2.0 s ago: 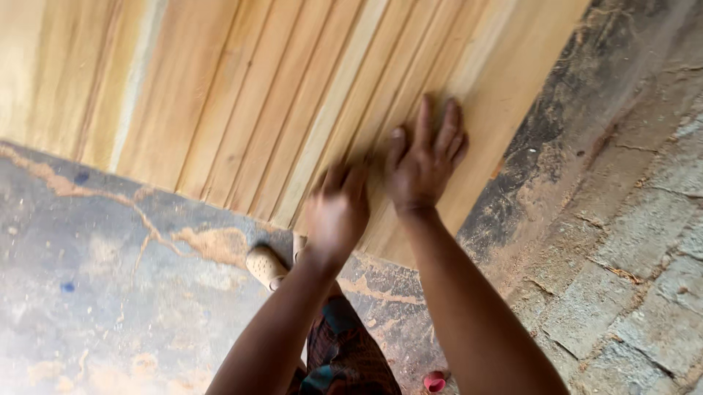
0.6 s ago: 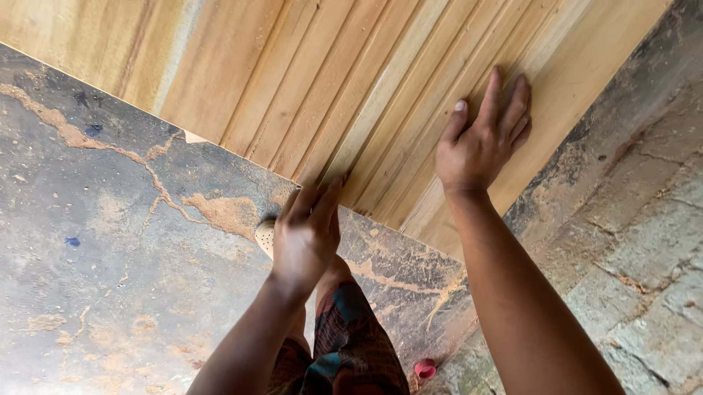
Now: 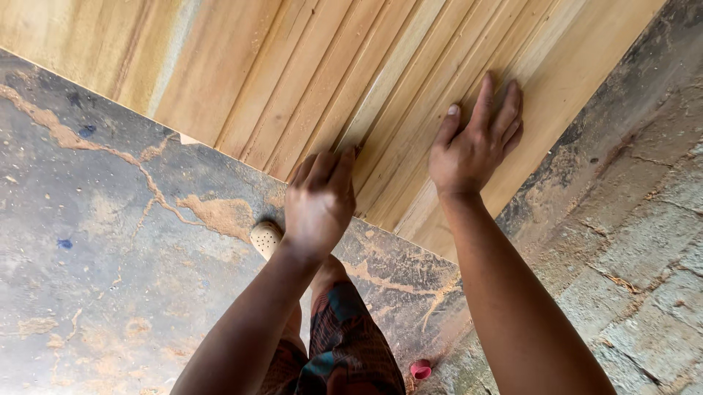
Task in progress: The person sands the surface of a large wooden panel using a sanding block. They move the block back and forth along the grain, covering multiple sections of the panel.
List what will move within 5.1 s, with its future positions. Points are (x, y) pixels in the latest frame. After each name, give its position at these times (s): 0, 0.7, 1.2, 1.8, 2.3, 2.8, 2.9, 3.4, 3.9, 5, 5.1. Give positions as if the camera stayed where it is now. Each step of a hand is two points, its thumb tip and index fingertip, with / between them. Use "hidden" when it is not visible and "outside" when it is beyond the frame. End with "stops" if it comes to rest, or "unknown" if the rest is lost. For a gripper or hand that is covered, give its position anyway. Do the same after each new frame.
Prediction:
small dark sanding block: (356, 150) (372, 123) (392, 86) hidden hidden (428, 25) (434, 24) hidden hidden (309, 167) (321, 145)
left hand: (338, 169)/(345, 152) (359, 136)/(365, 119) (371, 108)/(382, 89) (373, 109)/(382, 90) (386, 86)/(394, 75) (411, 59)/(424, 29) (415, 43)/(424, 19) (406, 82)/(419, 50) (356, 151)/(365, 126) (300, 184)/(303, 168) (312, 155)/(317, 139)

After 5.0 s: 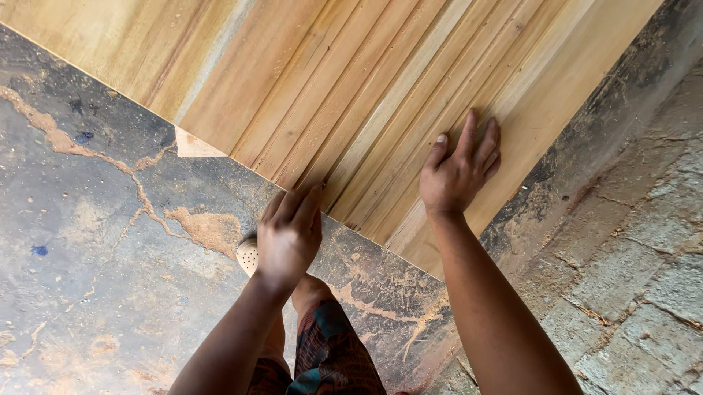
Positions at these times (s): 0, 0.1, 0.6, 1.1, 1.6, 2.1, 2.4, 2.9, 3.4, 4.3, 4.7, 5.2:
small dark sanding block: (324, 184) (336, 165) hidden hidden hidden (416, 46) outside hidden hidden hidden hidden hidden
left hand: (314, 200)/(319, 185) (326, 174)/(333, 160) (353, 134)/(364, 109) (373, 103)/(382, 82) (371, 106)/(376, 101) (410, 41)/(419, 30) outside (408, 64)/(419, 47) (317, 193)/(320, 182) (317, 150)/(322, 139) (328, 137)/(332, 127) (345, 142)/(355, 99)

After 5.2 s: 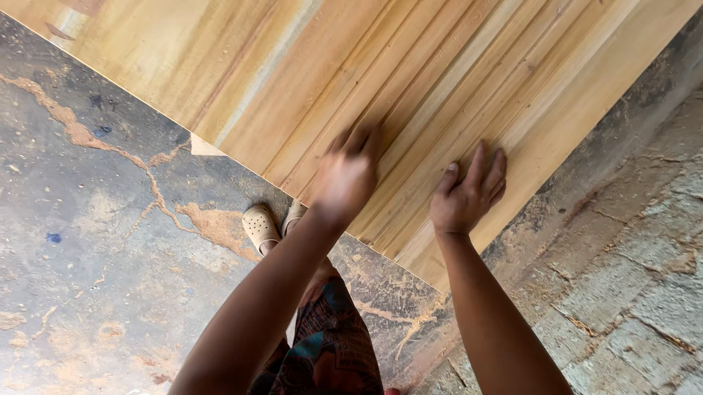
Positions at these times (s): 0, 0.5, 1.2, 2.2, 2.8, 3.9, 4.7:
small dark sanding block: hidden (276, 190) (280, 168) (289, 160) (285, 177) hidden hidden
left hand: (359, 170)/(372, 131) (270, 201)/(271, 191) (272, 194)/(273, 176) (276, 190)/(281, 169) (276, 185)/(283, 168) (283, 180)/(291, 159) (283, 178)/(290, 155)

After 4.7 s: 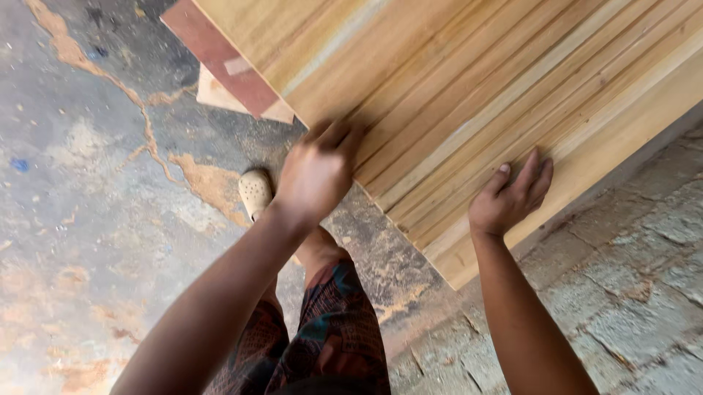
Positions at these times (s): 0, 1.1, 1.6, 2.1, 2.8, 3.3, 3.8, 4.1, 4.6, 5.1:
small dark sanding block: hidden (351, 175) (347, 178) (374, 152) (377, 148) hidden hidden hidden hidden hidden
left hand: (343, 151)/(359, 128) (340, 189)/(344, 176) (338, 182)/(348, 171) (351, 175)/(366, 159) (356, 167)/(371, 153) (355, 166)/(371, 152) (371, 152)/(385, 132) (428, 98)/(440, 86) (463, 70)/(469, 67) (369, 149)/(392, 128)

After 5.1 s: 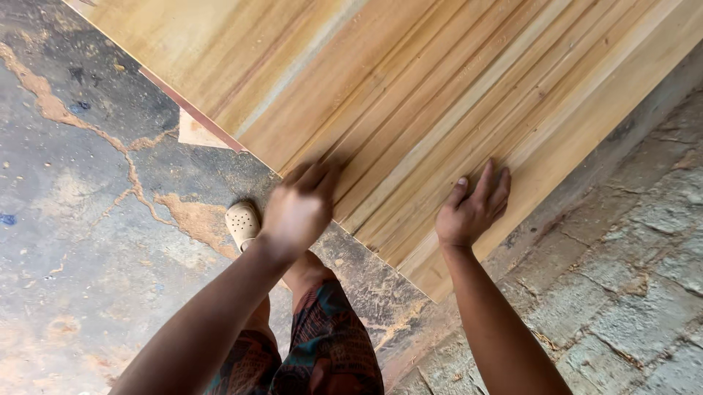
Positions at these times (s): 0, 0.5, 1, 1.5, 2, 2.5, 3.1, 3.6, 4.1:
left hand: (321, 179)/(339, 157) (337, 181)/(345, 163) (373, 143)/(385, 123) (331, 176)/(342, 160) (365, 137)/(374, 127) (378, 118)/(391, 104) (300, 199)/(307, 185) (319, 200)/(324, 196) (370, 145)/(377, 139)

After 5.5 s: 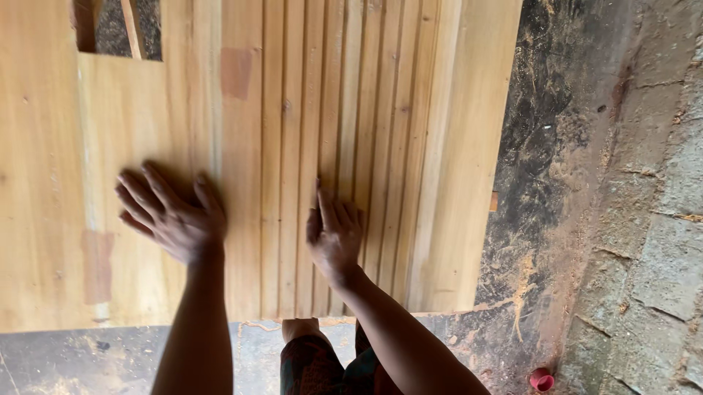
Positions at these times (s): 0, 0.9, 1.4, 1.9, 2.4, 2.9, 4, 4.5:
small dark sanding block: (319, 187) (344, 134) (349, 107) (350, 101) (357, 36) (359, 76) outside (357, 106)
left hand: (198, 173)/(140, 163) (205, 167)/(138, 147) stops
right hand: (316, 208)/(322, 179) (339, 154)/(342, 129) (349, 130)/(352, 100) (356, 125)/(357, 96) (360, 65)/(359, 31) (359, 109)/(360, 75) outside (363, 105)/(364, 93)

